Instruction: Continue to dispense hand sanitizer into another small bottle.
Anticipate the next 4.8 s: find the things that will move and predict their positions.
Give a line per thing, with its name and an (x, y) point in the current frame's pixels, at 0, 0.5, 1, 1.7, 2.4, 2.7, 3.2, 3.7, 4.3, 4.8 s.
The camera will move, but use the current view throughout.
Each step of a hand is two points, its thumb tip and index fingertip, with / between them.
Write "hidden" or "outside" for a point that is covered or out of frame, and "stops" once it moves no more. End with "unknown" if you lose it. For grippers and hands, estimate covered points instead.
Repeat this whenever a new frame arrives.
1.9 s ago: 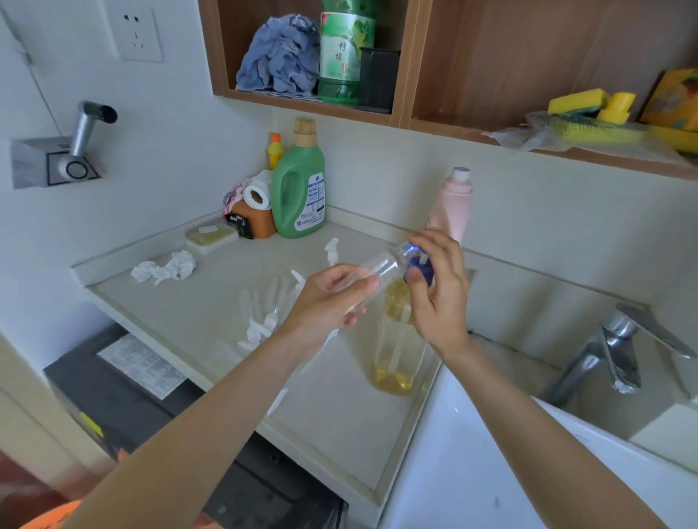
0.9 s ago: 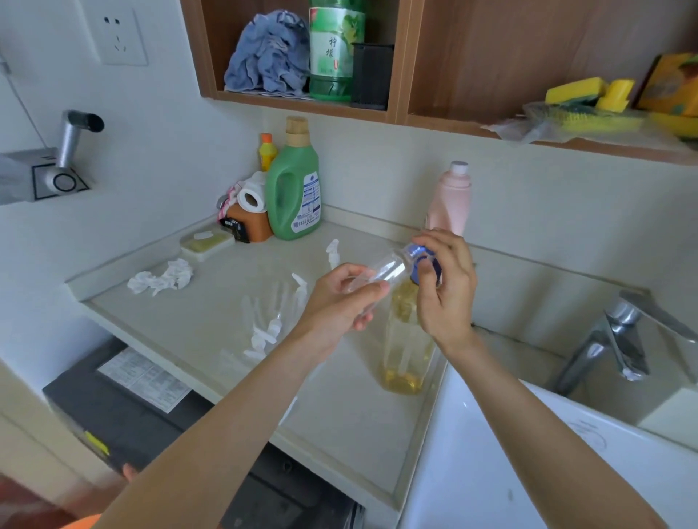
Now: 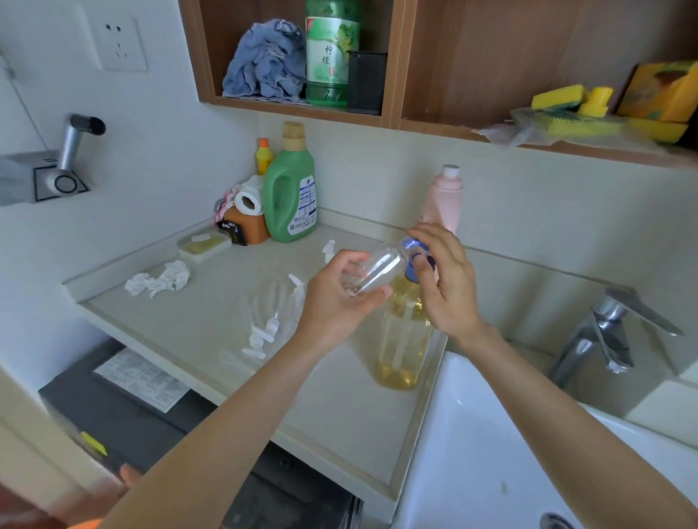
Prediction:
small clear plastic bottle: (374, 269) (374, 269) (373, 273) (374, 272) (376, 285) (378, 281) (376, 298) (375, 285) (375, 292) (370, 285)
left hand: (388, 288)/(372, 259) (386, 288)/(370, 259) (384, 295)/(364, 273) (388, 280)/(374, 269) (377, 275)/(380, 278) (385, 298)/(373, 286) (372, 286)/(382, 301) (380, 292)/(376, 292) (365, 283)/(377, 288) (365, 273)/(367, 278)
right hand: (423, 248)/(412, 233) (427, 239)/(409, 234) (426, 249)/(409, 237) (440, 231)/(415, 231) (415, 256)/(408, 242) (421, 247)/(409, 234) (426, 255)/(406, 253) (440, 227)/(414, 232) (425, 250)/(412, 239) (424, 253)/(413, 236)

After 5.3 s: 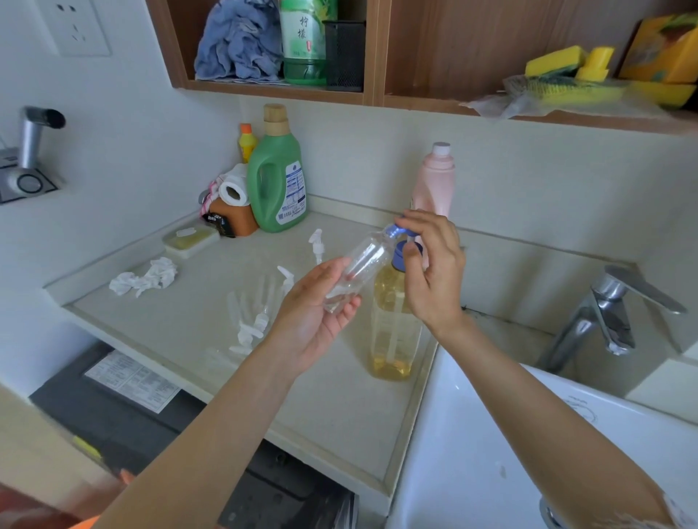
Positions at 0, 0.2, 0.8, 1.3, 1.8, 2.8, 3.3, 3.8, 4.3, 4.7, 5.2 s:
small clear plastic bottle: (356, 268) (352, 280) (359, 275) (358, 286) (361, 278) (366, 268) (360, 273) (364, 272) (358, 260) stops
yellow sanitizer bottle with blue pump: (396, 316) (393, 320) (395, 321) (396, 323) (397, 321) (399, 321) (392, 322) (379, 318) stops
left hand: (346, 263)/(356, 265) (349, 275)/(353, 272) (360, 262)/(371, 274) (361, 273)/(371, 284) (363, 268)/(377, 278) (381, 282)/(374, 269) (378, 300)/(356, 267) (377, 295)/(358, 274) (372, 284)/(356, 258) (376, 292)/(363, 268) (373, 282)/(361, 260)
right hand: (414, 238)/(399, 223) (409, 255)/(393, 241) (408, 243)/(396, 221) (407, 253)/(391, 238) (421, 224)/(397, 219) (412, 238)/(399, 220) (410, 253)/(391, 230) (405, 246)/(396, 229) (405, 225)/(393, 219) (409, 249)/(397, 238) (407, 237)/(396, 223)

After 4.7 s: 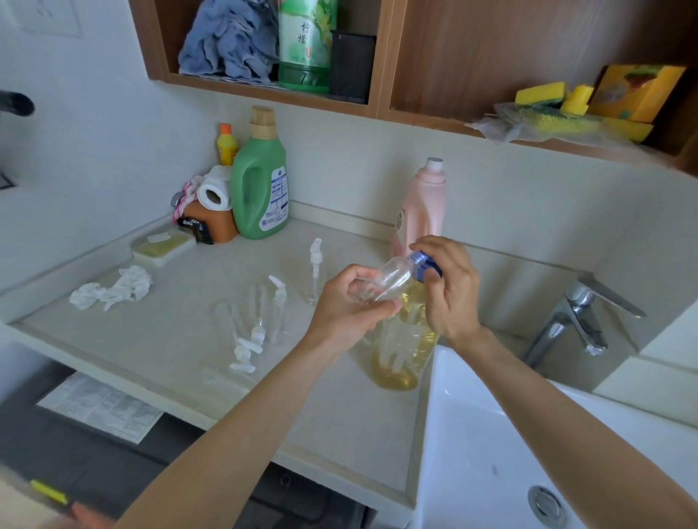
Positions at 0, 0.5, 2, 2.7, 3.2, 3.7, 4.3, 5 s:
small clear plastic bottle: (384, 280) (383, 276) (384, 281) (384, 287) (365, 281) (319, 244) (300, 203) (307, 221)
left hand: (401, 305)/(384, 281) (399, 295)/(384, 273) (399, 288)/(398, 270) (394, 281)/(396, 280) (370, 271)/(378, 280) (322, 226)/(339, 221) (332, 269)/(324, 251) (326, 289)/(317, 257)
right hand: (431, 262)/(415, 250) (432, 251)/(415, 236) (427, 265)/(424, 246) (434, 251)/(421, 245) (440, 258)/(422, 236) (317, 197)/(324, 202) (280, 200)/(293, 162) (311, 210)/(300, 174)

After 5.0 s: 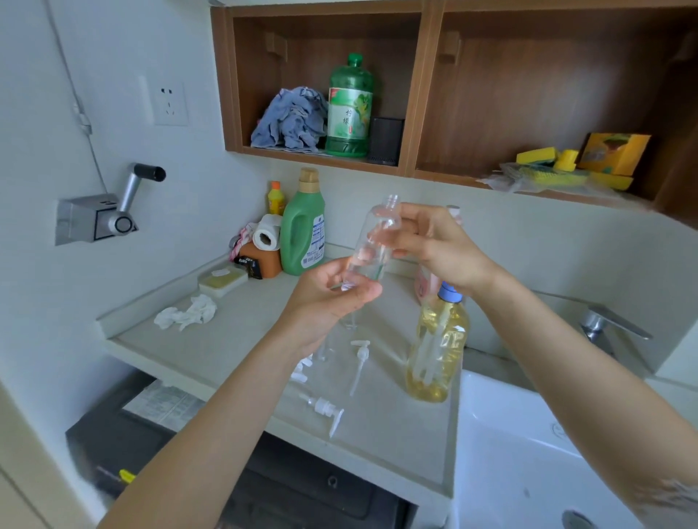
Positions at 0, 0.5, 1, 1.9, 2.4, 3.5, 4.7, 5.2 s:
small clear plastic bottle: (372, 247) (399, 267) (408, 302) (416, 289) (414, 291) (420, 295) (423, 287) (416, 297)
left hand: (387, 291)/(376, 273) (413, 294)/(407, 286) (420, 318)/(417, 308) (430, 303)/(427, 286) (429, 306)/(425, 292) (432, 311)/(430, 296) (434, 306)/(430, 299) (430, 313)/(424, 304)
right hand: (375, 239)/(368, 217) (404, 257)/(393, 235) (459, 275)/(446, 262) (465, 271)/(450, 261) (462, 282)/(445, 267) (459, 282)/(444, 267) (463, 265)/(446, 258) (460, 282)/(440, 270)

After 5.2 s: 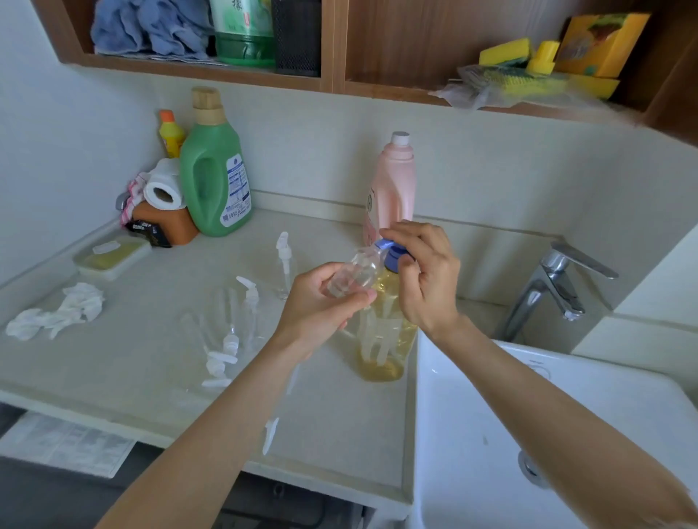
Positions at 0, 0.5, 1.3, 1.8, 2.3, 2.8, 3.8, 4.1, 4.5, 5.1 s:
left hand: (374, 292)/(366, 282) (377, 289)/(350, 263) (372, 281)/(354, 263) (369, 274)/(354, 257) (366, 285)/(353, 268) (365, 278)/(356, 257) (363, 280)/(356, 267) (358, 267)/(375, 290) (379, 289)/(372, 269) (374, 290)/(357, 261)
right hand: (411, 249)/(385, 231) (413, 238)/(392, 223) (398, 249)/(389, 227) (407, 233)/(386, 216) (401, 264)/(383, 236) (407, 249)/(391, 225) (405, 249)/(387, 232) (410, 232)/(384, 222) (411, 233)/(391, 218) (412, 231)/(392, 216)

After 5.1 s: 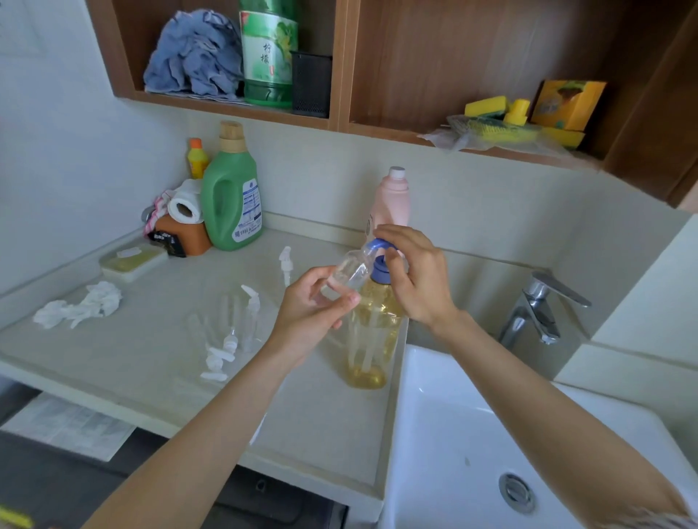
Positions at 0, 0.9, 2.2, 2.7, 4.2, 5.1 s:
left hand: (357, 295)/(346, 270) (359, 289)/(353, 272) (350, 301)/(343, 296) (343, 282)/(351, 292) (357, 292)/(346, 294) (342, 279)/(367, 284)
right hand: (393, 246)/(378, 234) (388, 257)/(376, 236) (374, 280)/(363, 253) (392, 258)/(379, 237) (397, 256)/(374, 233) (395, 243)/(376, 232)

